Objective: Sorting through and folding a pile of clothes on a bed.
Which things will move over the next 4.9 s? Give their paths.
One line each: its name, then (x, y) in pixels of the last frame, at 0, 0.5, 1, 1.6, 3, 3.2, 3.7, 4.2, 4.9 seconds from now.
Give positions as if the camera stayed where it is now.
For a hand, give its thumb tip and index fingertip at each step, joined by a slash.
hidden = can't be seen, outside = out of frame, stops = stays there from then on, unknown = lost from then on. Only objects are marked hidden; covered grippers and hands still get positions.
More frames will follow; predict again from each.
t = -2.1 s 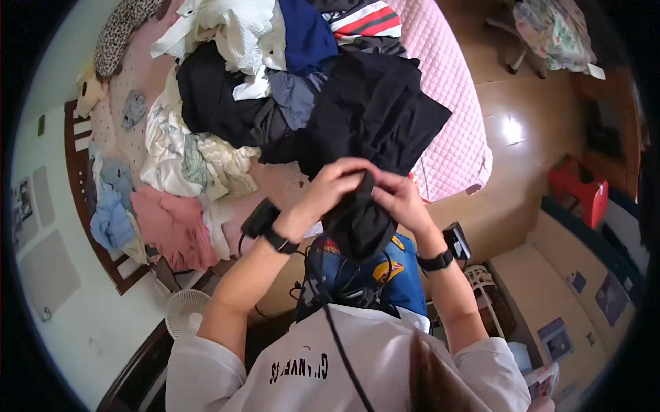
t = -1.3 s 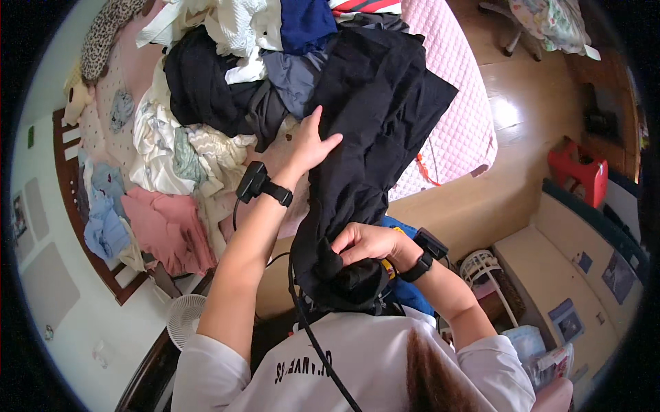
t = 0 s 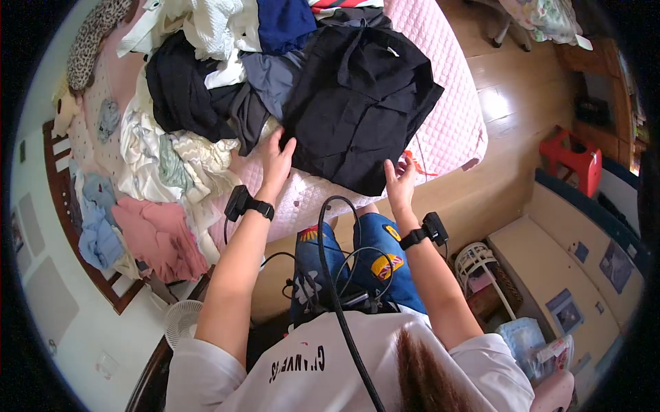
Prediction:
black trousers: (359, 108) (365, 110) (331, 142) (105, 255) (154, 233) (151, 232) (153, 239) stops
red ribbon: (415, 163) (415, 163) (415, 163) (415, 163) (415, 163) (415, 163) (415, 163) (415, 163) (364, 119)
blue-gray garment: (273, 78) (273, 78) (273, 78) (273, 78) (273, 78) (273, 78) (232, 185) (164, 39) (214, 66)
left hand: (299, 139)/(290, 135) (330, 135)/(292, 119) (312, 151)/(326, 155) (122, 238)/(131, 227) (182, 239)/(170, 247) (177, 243)/(166, 249) (167, 273)/(158, 274) (178, 275)/(168, 274) (201, 271)/(190, 266)
right hand: (385, 163)/(402, 158) (379, 157)/(386, 147) (379, 132)/(368, 134) (78, 250)/(73, 233) (193, 253)/(173, 233) (184, 250)/(171, 232) (266, 166)/(271, 156) outside (333, 121)/(334, 103)

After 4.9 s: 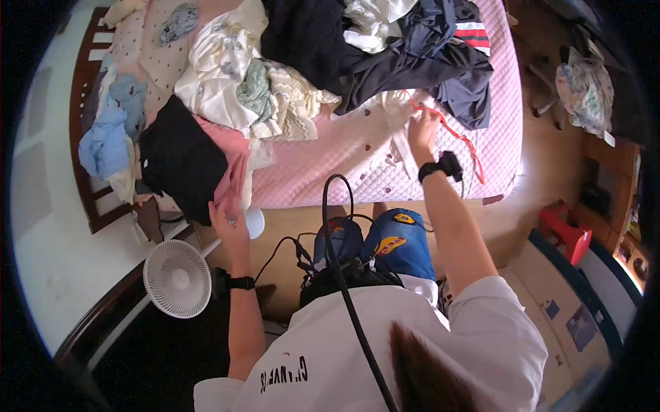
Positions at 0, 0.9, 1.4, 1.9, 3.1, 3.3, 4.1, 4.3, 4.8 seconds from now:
red ribbon: (454, 132) hidden hidden hidden (199, 164) (213, 162) (212, 154) (224, 159) (215, 159)
white satin floral garment: (219, 72) (219, 72) (219, 72) (219, 72) (219, 72) (219, 72) (203, 45) (219, 57) (205, 60)

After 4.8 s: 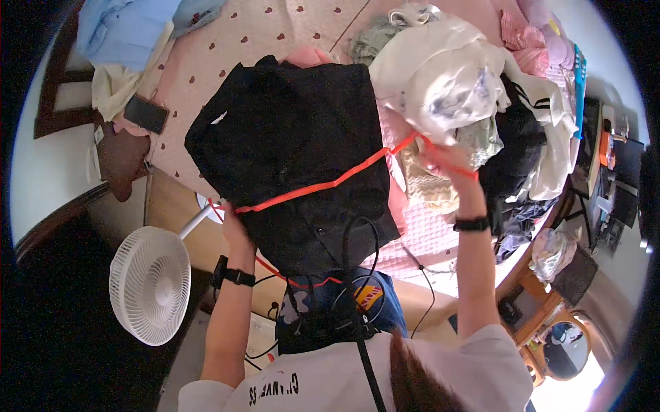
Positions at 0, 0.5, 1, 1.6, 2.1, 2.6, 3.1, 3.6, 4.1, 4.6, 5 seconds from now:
black trousers: (297, 165) (297, 165) (297, 165) (307, 154) (307, 152) (290, 133) hidden hidden hidden hidden hidden
stack of folded clothes: (396, 196) (396, 196) (396, 196) (322, 55) (322, 54) (350, 23) (263, 137) (264, 145) stops
red ribbon: (330, 184) (308, 198) (304, 182) (317, 173) (323, 174) (326, 184) (332, 25) (341, 74) (288, 83) (304, 80) (301, 97)
left hand: (228, 201)/(238, 196) (184, 226)/(200, 201) (215, 208)/(231, 202) (240, 179)/(253, 176) (248, 179)/(264, 178) (239, 161)/(258, 161) (203, 119)/(226, 123) (199, 126)/(223, 137) (297, 93)/(298, 102) (299, 112)/(296, 104) (294, 96)/(296, 111)
right hand: (431, 149)/(429, 152) (322, 210)/(307, 241) (412, 140)/(400, 145) (376, 116)/(378, 120) (366, 108)/(371, 98) (350, 83)/(346, 81) (343, 52)/(332, 63) (351, 102)/(341, 114) (346, 94)/(331, 106) (251, 136)/(241, 110) (323, 67)/(314, 77)

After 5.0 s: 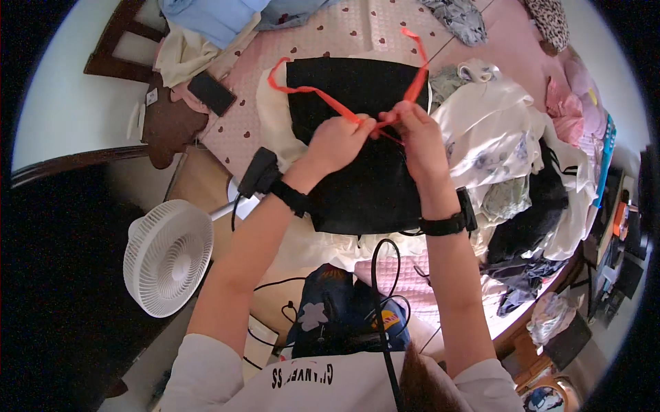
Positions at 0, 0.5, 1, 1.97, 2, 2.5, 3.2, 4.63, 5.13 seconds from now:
red ribbon: (376, 125) (378, 138) (375, 151) (375, 151) (376, 150) (379, 141) (378, 143) (371, 157) (372, 154)
left hand: (371, 121)/(366, 135) (356, 135)/(360, 152) (355, 159)/(370, 163) (358, 153)/(356, 171) (363, 153)/(358, 170) (363, 147)/(356, 157) (369, 151)/(364, 164) (364, 163)/(363, 164) (371, 170)/(372, 165)
right hand: (403, 104)/(392, 110) (429, 117)/(418, 123) (430, 109)/(417, 115) (423, 101)/(408, 107) (421, 102)/(406, 107) (427, 97)/(412, 100) (424, 105)/(410, 109) (368, 155)/(382, 156) (364, 157)/(376, 161)

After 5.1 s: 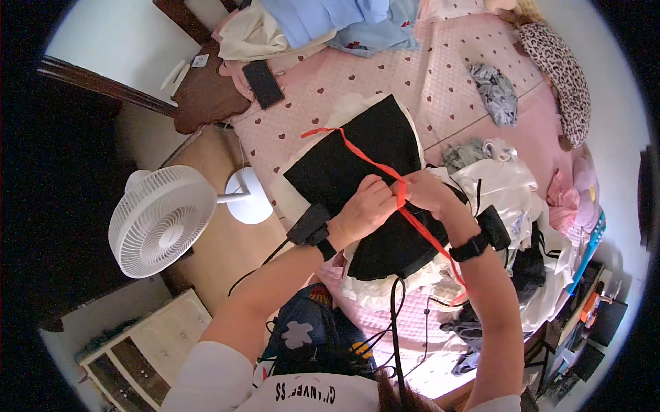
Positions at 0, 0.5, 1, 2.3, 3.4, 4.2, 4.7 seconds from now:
red ribbon: (400, 194) (385, 208) (391, 214) (369, 236) (414, 195) (394, 197) (388, 205)
left hand: (395, 207)/(398, 203) (389, 221)/(386, 220) (392, 225)/(388, 224) (356, 236)/(357, 258) (406, 201)/(408, 200) (396, 198)/(391, 205) (387, 204)/(387, 201)
right hand: (393, 194)/(400, 201) (396, 204)/(401, 205) (402, 208)/(402, 214) (451, 142)/(446, 144) (448, 187)/(437, 187) (406, 233)/(404, 219) (392, 237)/(395, 233)

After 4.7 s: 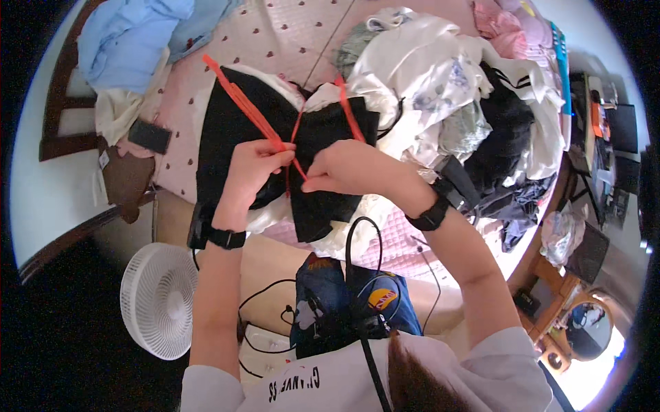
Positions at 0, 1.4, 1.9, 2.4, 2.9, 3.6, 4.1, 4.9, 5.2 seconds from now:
red ribbon: (292, 154) (285, 142) (289, 144) (296, 140) (289, 143) (298, 138) (296, 147) (305, 135) (330, 126)
left hand: (290, 155)/(292, 150) (287, 144)/(284, 139) (291, 144)/(286, 142) (293, 142)/(288, 139) (294, 141)/(287, 139) (294, 142)/(288, 143) (299, 158)/(289, 168) (316, 176)/(323, 162) (324, 144)/(324, 131)
right hand: (314, 182)/(319, 174) (296, 136)/(285, 132) (291, 134)/(292, 129) (303, 133)/(297, 134) (302, 130)/(295, 121) (300, 111)/(298, 116) (308, 93)/(298, 84) (375, 183)/(383, 172) (347, 151)/(365, 113)

